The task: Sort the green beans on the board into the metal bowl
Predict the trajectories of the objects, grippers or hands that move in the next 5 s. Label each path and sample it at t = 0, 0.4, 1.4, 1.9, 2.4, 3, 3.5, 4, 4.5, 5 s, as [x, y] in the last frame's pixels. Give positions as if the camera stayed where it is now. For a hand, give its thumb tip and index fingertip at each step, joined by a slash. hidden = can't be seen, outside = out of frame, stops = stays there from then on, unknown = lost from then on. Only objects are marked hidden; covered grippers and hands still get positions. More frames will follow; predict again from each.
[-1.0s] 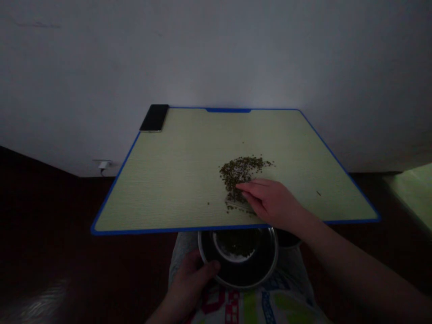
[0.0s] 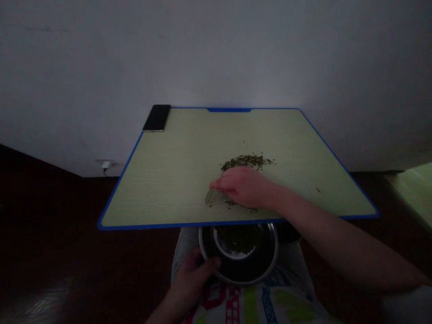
clear plastic protractor: [219, 197] [226, 203] [264, 200] [253, 201] [236, 204] [228, 211] [218, 213] [255, 204] [287, 196] [301, 198]
metal bowl: [238, 246] [238, 246] [239, 244] [237, 244] [232, 244] [231, 244] [229, 244] [232, 246] [244, 241] [246, 240]
left hand: [222, 258]/[223, 252] [222, 258]/[224, 252] [222, 254]/[224, 248] [221, 254]/[224, 248] [216, 254]/[219, 246] [214, 256]/[218, 246] [213, 256]/[217, 245] [216, 256]/[220, 246] [229, 248]/[230, 242] [232, 247]/[231, 241]
right hand: [218, 189]/[209, 189] [227, 195]/[217, 196] [272, 198]/[261, 192] [259, 196]/[249, 190] [242, 198]/[233, 192] [236, 207]/[226, 201] [226, 205]/[214, 203] [256, 249]/[242, 242] [302, 198]/[288, 188] [318, 206]/[307, 200]

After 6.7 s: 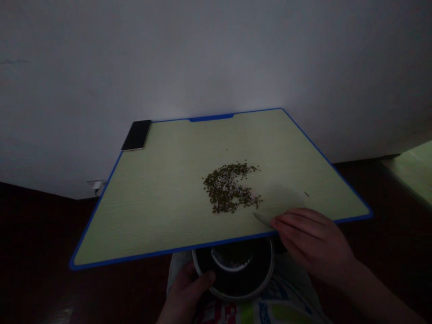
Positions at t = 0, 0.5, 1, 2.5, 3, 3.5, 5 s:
clear plastic protractor: [267, 221] [272, 216] [270, 216] [280, 208] [274, 209] [275, 218] [237, 229]
right hand: [281, 230]/[271, 225] [284, 223]/[275, 219] [283, 222]/[272, 218] [292, 207]/[281, 208] [287, 214]/[275, 212] [288, 221]/[277, 220] [246, 233]/[233, 222]

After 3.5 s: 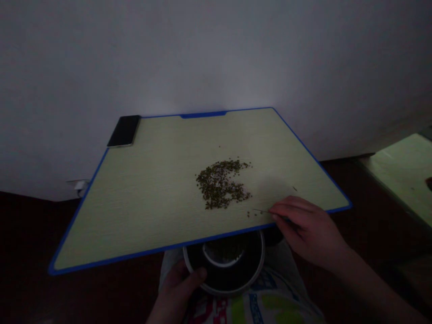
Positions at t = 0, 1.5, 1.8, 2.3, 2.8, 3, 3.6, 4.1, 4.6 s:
clear plastic protractor: [266, 212] [229, 224] [229, 239] [254, 208] [254, 202] [252, 202] [246, 204] [244, 207] [244, 209]
right hand: [278, 214]/[267, 214] [238, 227]/[226, 217] [241, 241]/[227, 233] [263, 211]/[253, 202] [263, 206]/[253, 197] [261, 206]/[251, 197] [256, 208]/[245, 198] [252, 210]/[241, 201] [255, 210]/[244, 203]

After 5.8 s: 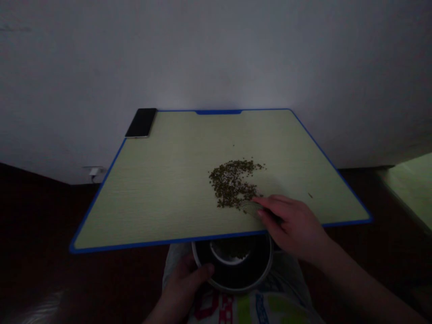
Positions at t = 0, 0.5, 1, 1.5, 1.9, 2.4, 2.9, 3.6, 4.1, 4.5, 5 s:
clear plastic protractor: [252, 208] [246, 211] [246, 214] [242, 214] [247, 213] [259, 208] [244, 211] [257, 212] [253, 208] [251, 209] [255, 212]
right hand: [261, 210]/[250, 201] [257, 212]/[244, 202] [257, 215]/[245, 206] [250, 218]/[238, 208] [258, 215]/[246, 205] [268, 212]/[258, 202] [255, 214]/[244, 202] [268, 215]/[256, 205] [262, 209]/[251, 199] [260, 212]/[248, 203] [264, 214]/[252, 205]

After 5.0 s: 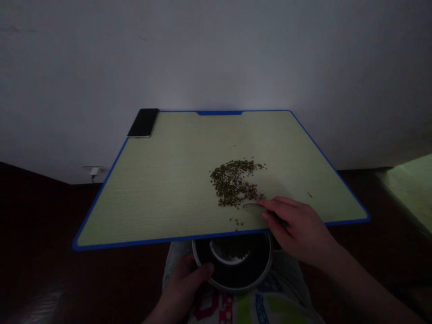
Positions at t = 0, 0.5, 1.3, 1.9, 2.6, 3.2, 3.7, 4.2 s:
clear plastic protractor: [255, 211] [250, 217] [252, 207] [251, 215] [248, 207] [246, 207] [248, 213] [249, 211]
right hand: [265, 212]/[252, 203] [261, 218]/[247, 211] [262, 208]/[251, 200] [263, 216]/[250, 207] [258, 209]/[247, 199] [258, 206]/[243, 200] [258, 213]/[242, 207] [261, 213]/[246, 204]

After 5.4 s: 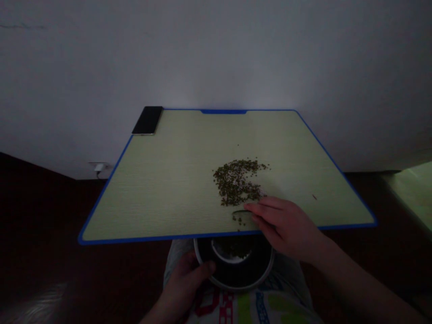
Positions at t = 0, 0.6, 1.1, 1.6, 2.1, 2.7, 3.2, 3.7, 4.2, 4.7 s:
clear plastic protractor: [244, 217] [251, 208] [249, 211] [249, 208] [245, 205] [249, 205] [247, 205] [243, 206] [245, 201] [247, 209]
right hand: [255, 217]/[242, 207] [261, 211]/[250, 199] [260, 212]/[248, 202] [258, 210]/[247, 199] [255, 208]/[244, 197] [260, 206]/[248, 197] [257, 206]/[245, 197] [254, 204]/[240, 198] [254, 199]/[241, 194] [257, 206]/[244, 201]

